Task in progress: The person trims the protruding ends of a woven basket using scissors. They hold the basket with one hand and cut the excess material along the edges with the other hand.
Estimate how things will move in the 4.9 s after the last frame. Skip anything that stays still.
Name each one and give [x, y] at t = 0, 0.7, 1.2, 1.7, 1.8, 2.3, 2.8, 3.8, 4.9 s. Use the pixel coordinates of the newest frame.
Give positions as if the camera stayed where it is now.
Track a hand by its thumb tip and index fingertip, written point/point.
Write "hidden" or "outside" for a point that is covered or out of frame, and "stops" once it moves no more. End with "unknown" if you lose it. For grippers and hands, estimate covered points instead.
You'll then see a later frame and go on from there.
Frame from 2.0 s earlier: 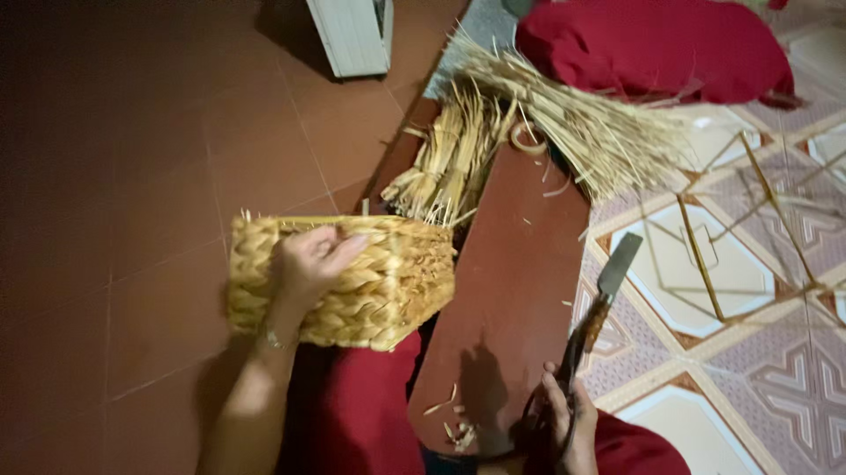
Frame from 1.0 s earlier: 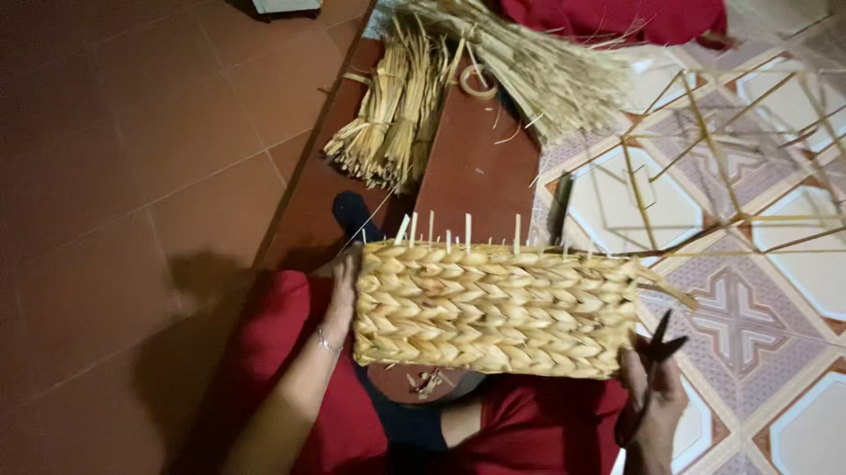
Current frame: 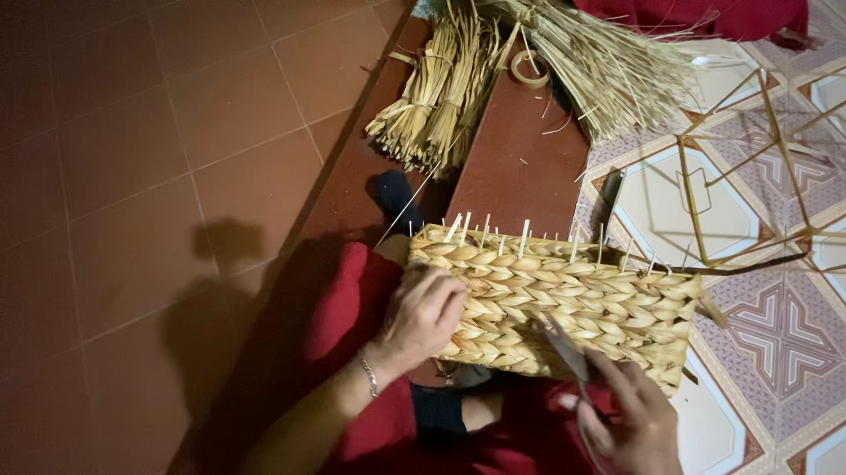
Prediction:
metal scissors: [579, 376] [512, 334] [508, 339] [527, 345] [534, 342] [537, 333] [530, 335] [526, 335] [670, 379]
left hand: [469, 289]/[467, 291] [463, 301]/[462, 297] [459, 297]/[455, 298] [454, 277]/[447, 243] [466, 278]/[456, 249] [465, 266]/[454, 258] [464, 260]/[449, 260] [470, 261]/[453, 270] [446, 228]/[437, 200]
right hand: [579, 401]/[594, 356] [501, 358]/[504, 302] [496, 365]/[503, 306] [529, 372]/[528, 321] [537, 373]/[532, 323] [541, 370]/[532, 317] [558, 360]/[526, 315] [539, 365]/[522, 308] [659, 389]/[688, 353]

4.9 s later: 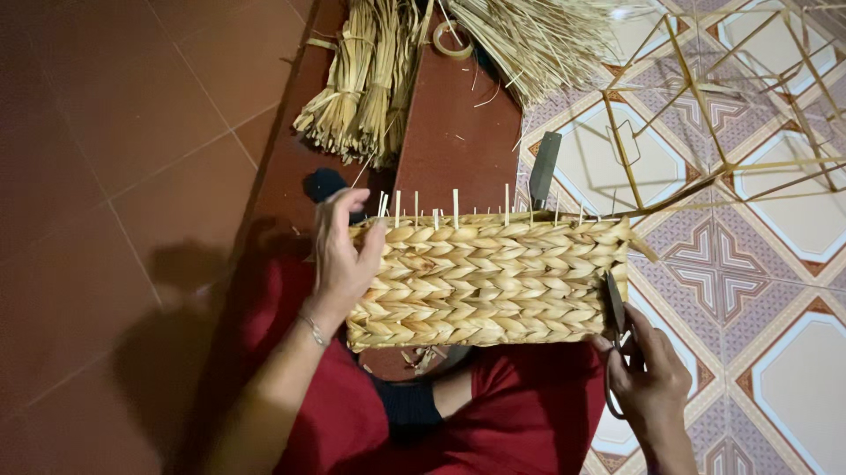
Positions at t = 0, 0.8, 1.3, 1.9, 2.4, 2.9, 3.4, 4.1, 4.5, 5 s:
woven straw basket: [486, 281] [488, 277] [487, 277] [482, 273] [480, 276] [497, 260] [500, 261] [497, 252] [503, 257] [501, 259]
metal scissors: [617, 332] [561, 325] [544, 314] [538, 315] [541, 314] [564, 290] [569, 289] [546, 292] [434, 310] [414, 305]
left hand: [376, 224]/[361, 196] [480, 284]/[477, 284] [485, 287]/[482, 285] [486, 283]/[483, 281] [462, 268]/[459, 270] [282, 285]/[285, 280] [363, 307]/[368, 298] [364, 305]/[354, 287] [369, 311]/[362, 290] [369, 313]/[361, 291]
right hand: [609, 344]/[630, 305] [543, 348]/[557, 302] [526, 345]/[532, 289] [528, 340]/[529, 286] [523, 334]/[540, 280] [551, 303]/[565, 264] [558, 299]/[569, 264] [534, 310]/[548, 265] [439, 329]/[413, 285] [417, 329]/[391, 283]

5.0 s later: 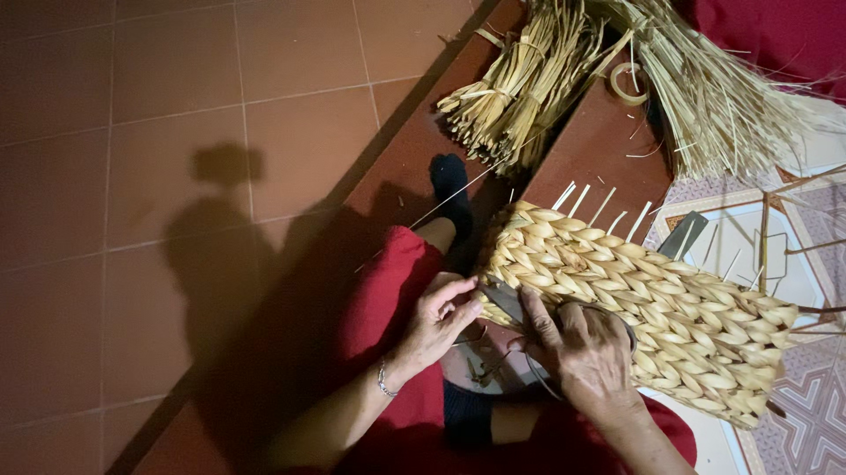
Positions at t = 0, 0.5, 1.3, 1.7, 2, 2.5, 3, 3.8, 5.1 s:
metal scissors: [535, 318] [532, 323] [533, 324] [561, 330] [564, 332] [545, 322] [534, 319] [532, 322] [603, 332]
left hand: [477, 306]/[477, 283] [476, 306]/[477, 284] [479, 307]/[477, 285] [479, 307]/[483, 275] [487, 298]/[492, 281] [481, 284]/[480, 277] [483, 284]/[483, 280] [485, 284]/[482, 278] [533, 265]/[538, 264]
right hand: [526, 341]/[525, 289] [518, 348]/[528, 289] [517, 350]/[529, 290] [548, 361]/[552, 287] [550, 356]/[556, 299] [540, 345]/[536, 290] [521, 339]/[520, 283] [511, 334]/[519, 277] [595, 358]/[606, 303]

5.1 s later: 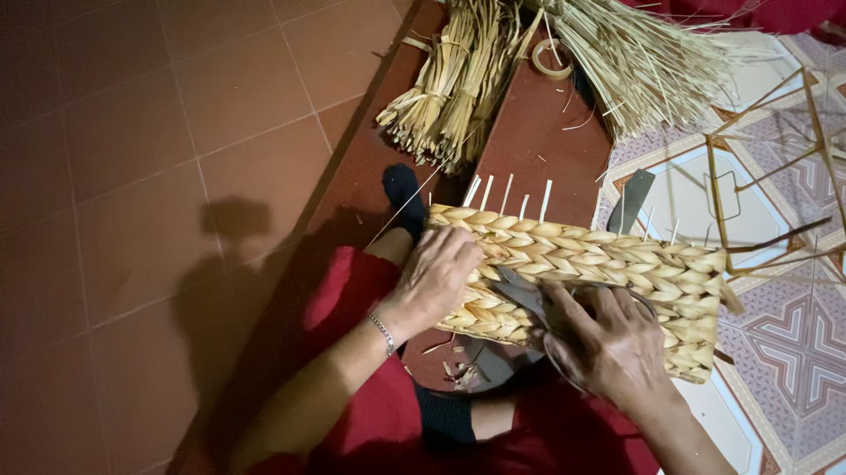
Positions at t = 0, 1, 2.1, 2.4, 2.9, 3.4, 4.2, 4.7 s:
woven straw basket: [572, 290] [573, 303] [567, 302] [560, 291] [562, 260] [557, 262] [552, 290] [569, 292]
metal scissors: [549, 307] [534, 323] [551, 327] [754, 361] [724, 335] [713, 352] [705, 382] [739, 422]
left hand: [473, 256]/[478, 253] [472, 279]/[424, 217] [473, 273]/[426, 218] [476, 264]/[429, 197] [490, 244]/[484, 212] [556, 317]/[564, 305] [647, 356]/[676, 343] [686, 335]/[684, 339]
right hand: [547, 335]/[545, 279] [536, 352]/[524, 297] [555, 349]/[555, 303] [733, 359]/[737, 347] [709, 329]/[718, 316] [695, 352]/[706, 335] [684, 383]/[706, 353] [708, 425]/[746, 387]

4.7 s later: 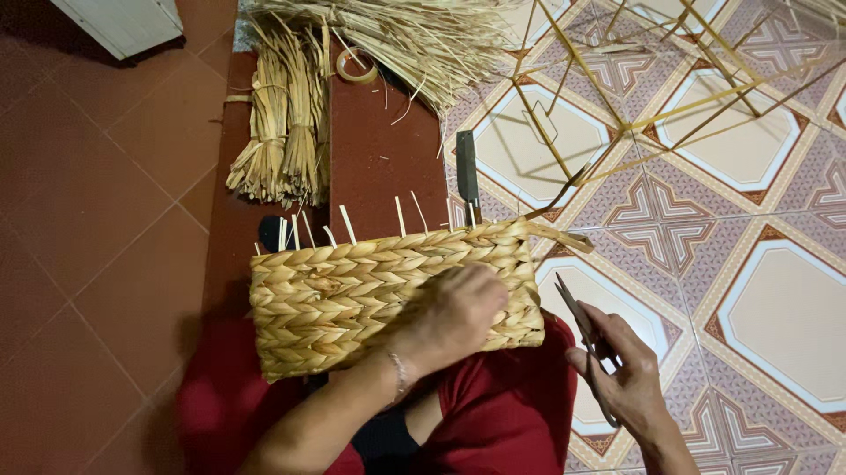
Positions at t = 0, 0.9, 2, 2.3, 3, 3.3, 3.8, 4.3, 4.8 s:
woven straw basket: [398, 298] [401, 300] [406, 294] [402, 298] [357, 259] [320, 260] [287, 266] [211, 294] [193, 295]
metal scissors: [587, 340] [563, 328] [627, 320] [597, 331] [523, 317] [480, 316] [381, 311] [315, 327] [251, 341]
left hand: [504, 293]/[504, 296] [475, 273]/[479, 278] [335, 259]/[337, 260] [369, 318]/[354, 294] [398, 326]/[362, 275] [331, 316]/[280, 276] [227, 340]/[173, 294] [121, 308]/[108, 304] [127, 318]/[102, 320]
right hand: [567, 355]/[582, 307] [551, 350]/[554, 296] [603, 327]/[613, 282] [603, 325]/[581, 310] [527, 324]/[511, 283] [470, 328]/[467, 278] [381, 337]/[379, 285] [314, 362]/[297, 294] [251, 367]/[224, 302]

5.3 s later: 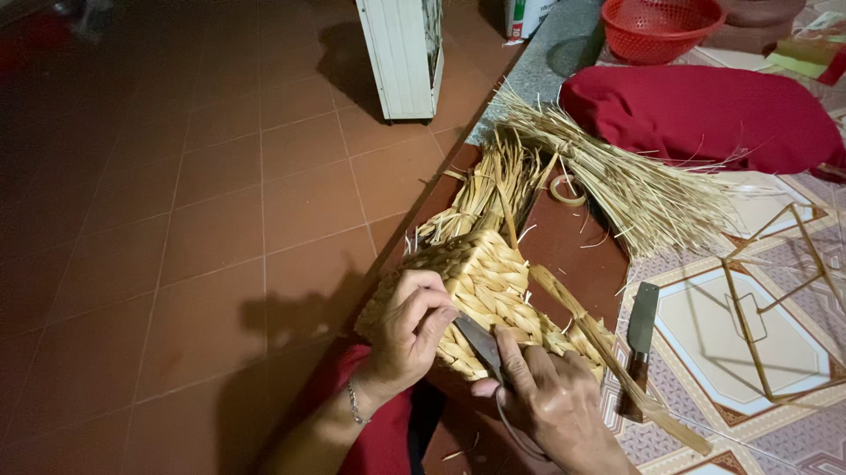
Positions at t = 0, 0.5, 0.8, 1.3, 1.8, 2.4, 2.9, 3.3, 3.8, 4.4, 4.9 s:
woven straw basket: [478, 311] [488, 317] [501, 321] [494, 333] [487, 338] [459, 381] [451, 384] [444, 387] [444, 389] [442, 398] [449, 394]
metal scissors: [500, 367] [502, 373] [498, 388] [598, 436] [588, 416] [642, 470] [567, 427] [553, 415] [558, 421] [567, 454] outside
left hand: [453, 309]/[448, 305] [454, 314]/[448, 309] [420, 308]/[418, 294] [424, 312]/[425, 287] [427, 344]/[421, 302] [383, 392]/[391, 349] [380, 400]/[389, 356] [380, 402]/[389, 360] [379, 405]/[387, 361] [372, 428]/[355, 373] [404, 432]/[383, 378]
right hand: [478, 384]/[503, 325] [476, 388]/[503, 326] [475, 413]/[504, 347] [581, 429]/[592, 399] [603, 417]/[586, 396] [627, 460]/[603, 436] [543, 424]/[541, 382] [529, 425]/[531, 379] [540, 413]/[536, 389] [552, 471]/[557, 437] outside/[570, 470]

